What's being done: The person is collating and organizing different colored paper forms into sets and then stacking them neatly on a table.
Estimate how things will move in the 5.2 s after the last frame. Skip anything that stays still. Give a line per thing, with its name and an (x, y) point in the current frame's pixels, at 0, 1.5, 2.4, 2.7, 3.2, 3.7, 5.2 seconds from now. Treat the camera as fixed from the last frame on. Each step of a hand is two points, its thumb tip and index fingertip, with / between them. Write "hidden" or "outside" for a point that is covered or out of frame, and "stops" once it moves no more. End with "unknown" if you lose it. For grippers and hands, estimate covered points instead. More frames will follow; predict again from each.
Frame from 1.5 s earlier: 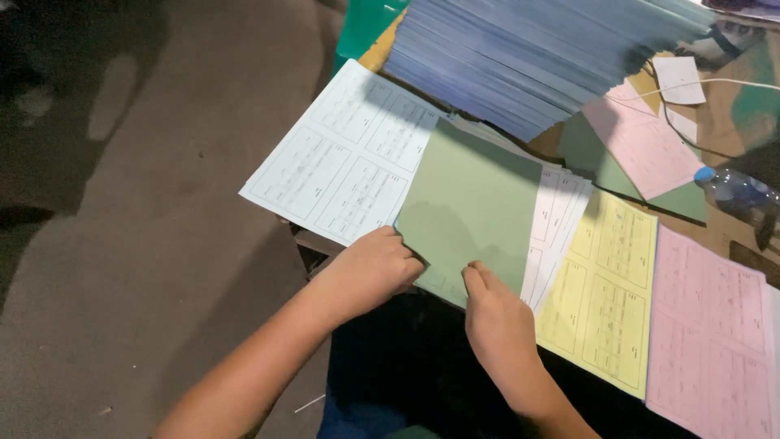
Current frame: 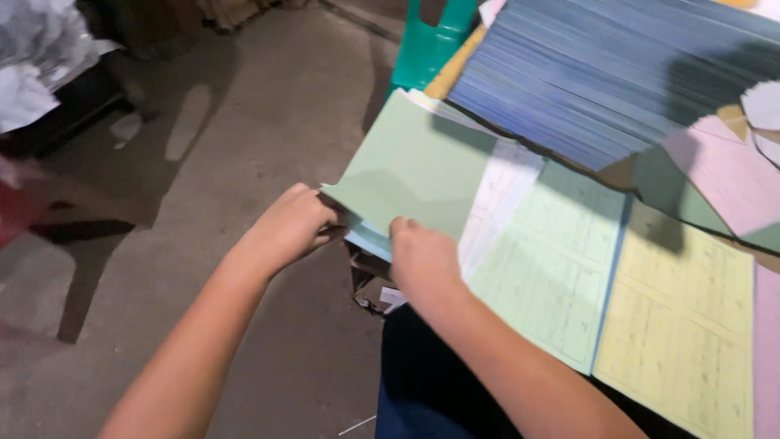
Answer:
bundle of collated colored paper forms with green cover: (424, 177) outside outside outside outside outside outside
left hand: (343, 235)/(334, 234) outside outside outside outside outside outside/(766, 438)
right hand: (405, 247)/(402, 246) outside outside outside outside outside outside

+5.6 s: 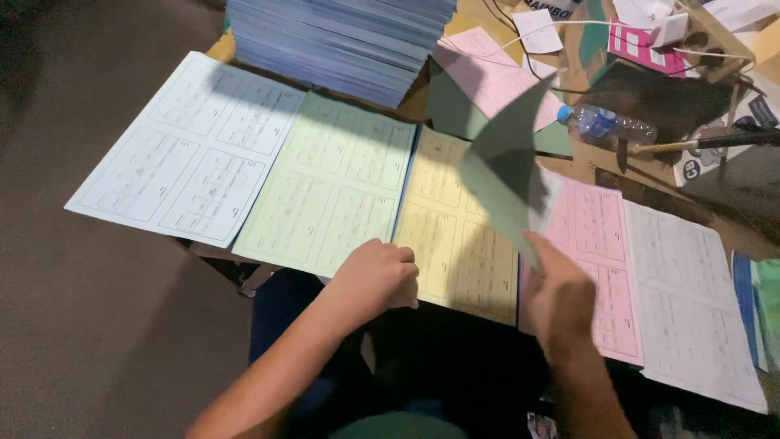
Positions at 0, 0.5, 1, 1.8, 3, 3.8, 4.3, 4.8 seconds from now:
bundle of collated colored paper forms with green cover: (512, 171) (455, 214) (453, 149) (318, 167) (188, 130) stops
left hand: (415, 308)/(403, 286) (408, 276)/(401, 285) (285, 264)/(262, 250) (260, 255)/(246, 262) (128, 225)/(119, 212) (116, 218)/(108, 216) (112, 213)/(105, 218) (99, 202)/(94, 196)
right hand: (537, 262)/(527, 233) (445, 302)/(456, 273) (484, 185)/(491, 206) (321, 255)/(321, 242) (207, 204)/(196, 203) (205, 204)/(199, 201) (206, 209)/(198, 201) (189, 216)/(191, 210)

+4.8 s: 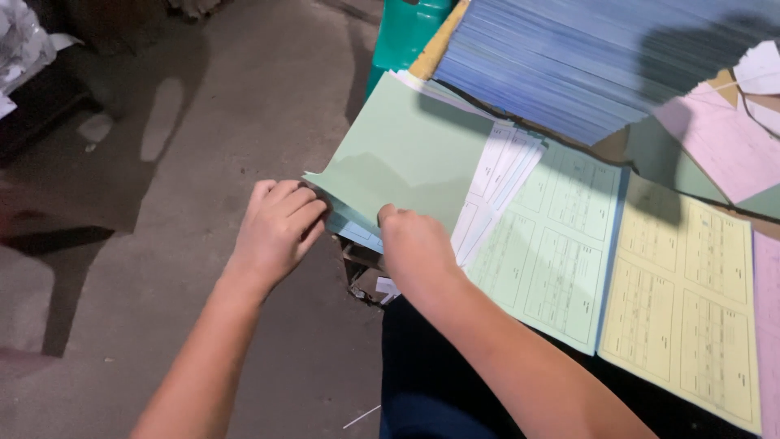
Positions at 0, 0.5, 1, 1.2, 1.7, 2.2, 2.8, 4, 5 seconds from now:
bundle of collated colored paper forms with green cover: (414, 159) (532, 127) outside outside outside outside outside (706, 298) (545, 237)
left hand: (323, 218)/(321, 212) (436, 221)/(436, 199) outside outside outside outside outside (693, 387)/(679, 385) (480, 314)/(464, 311)
right hand: (394, 242)/(398, 236) (564, 172)/(546, 152) outside outside outside outside outside (684, 389)/(673, 357) (550, 323)/(532, 297)

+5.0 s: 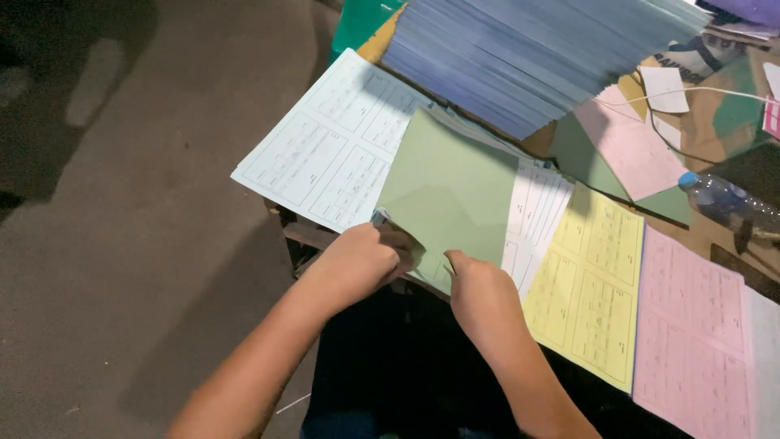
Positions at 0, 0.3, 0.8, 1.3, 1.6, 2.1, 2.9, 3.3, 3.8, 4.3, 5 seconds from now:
bundle of collated colored paper forms with green cover: (463, 201) (462, 202) (483, 140) (343, 129) (344, 127) (344, 130) (520, 212) (629, 298) (630, 305) (770, 348) (740, 276)
left hand: (402, 270)/(387, 268) (402, 244)/(397, 260) (288, 206)/(280, 187) (275, 202)/(276, 183) (270, 204)/(270, 180) (264, 191)/(265, 180) (378, 156)/(354, 141) (552, 243)/(543, 244) (579, 272)/(552, 249) (638, 304)/(639, 232) (613, 284)/(623, 254)
right hand: (464, 280)/(450, 259) (436, 281)/(447, 269) (505, 165)/(522, 176) (339, 205)/(330, 194) (340, 206)/(329, 193) (335, 203)/(331, 196) (654, 256)/(654, 236) (763, 333)/(703, 314) (693, 346)/(687, 337) (754, 379)/(724, 391) (743, 357)/(754, 346)

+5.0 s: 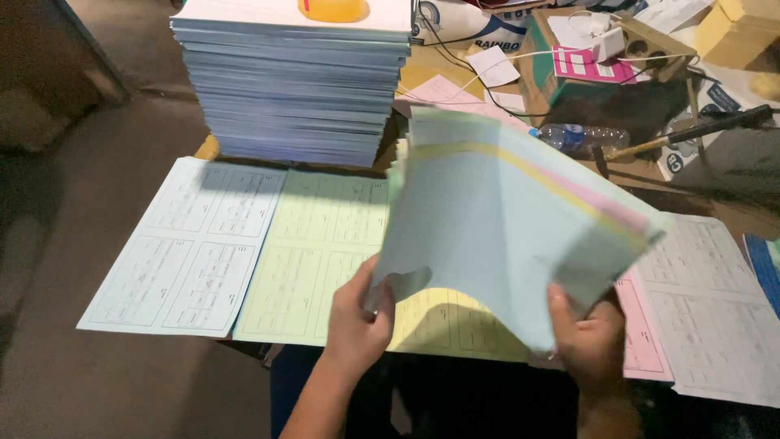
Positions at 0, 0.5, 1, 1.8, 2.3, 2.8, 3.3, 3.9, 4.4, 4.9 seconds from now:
bundle of collated colored paper forms with green cover: (506, 226) (467, 233) (484, 234) (490, 222) (473, 253) (475, 277) (449, 248) (449, 252) (459, 225) (457, 285)
left hand: (391, 281)/(397, 251) (379, 271)/(354, 245) (371, 295)/(354, 257) (362, 286)/(360, 259) (414, 284)/(416, 258) (372, 291)/(341, 246) (411, 304)/(412, 247) (371, 258)/(341, 248) (346, 285)/(330, 231) (348, 300)/(315, 251)
right hand: (555, 289)/(570, 273) (529, 271)/(551, 261) (578, 295)/(585, 278) (574, 295)/(589, 264) (502, 273)/(520, 257) (559, 299)/(578, 254) (489, 283)/(485, 262) (523, 268)/(535, 269) (547, 287)/(551, 272) (580, 298)/(592, 264)

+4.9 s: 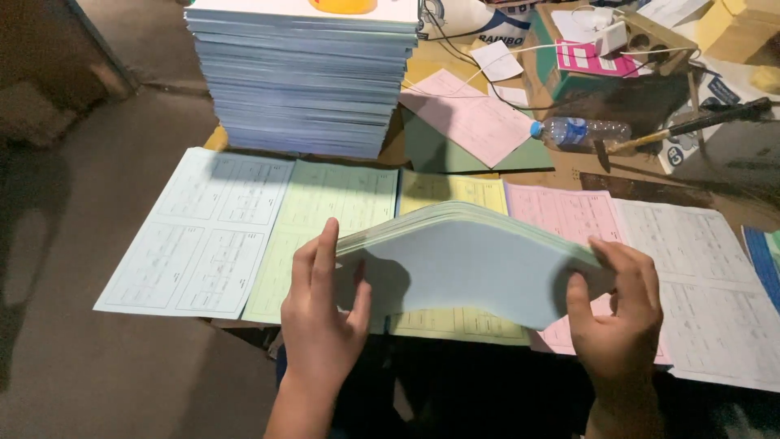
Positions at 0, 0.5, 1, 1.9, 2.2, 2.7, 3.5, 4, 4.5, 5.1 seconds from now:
bundle of collated colored paper forms with green cover: (463, 262) (450, 243) (465, 251) (487, 252) (487, 233) (486, 249) (483, 223) (466, 260) (486, 170) (513, 225)
left hand: (359, 277)/(330, 227) (370, 260)/(340, 242) (372, 270)/(360, 235) (394, 266)/(371, 238) (410, 274)/(425, 242) (384, 265)/(391, 259) (386, 268)/(386, 256) (378, 266)/(388, 251) (437, 261)/(401, 211) (448, 250)/(412, 222)
right hand: (582, 277)/(593, 244) (528, 261)/(543, 264) (564, 284)/(575, 272) (570, 277)/(575, 285) (520, 275)/(532, 310) (569, 284)/(574, 281) (546, 277)/(547, 297) (455, 241)/(466, 116) (582, 197)/(596, 218) (547, 261)/(558, 309)

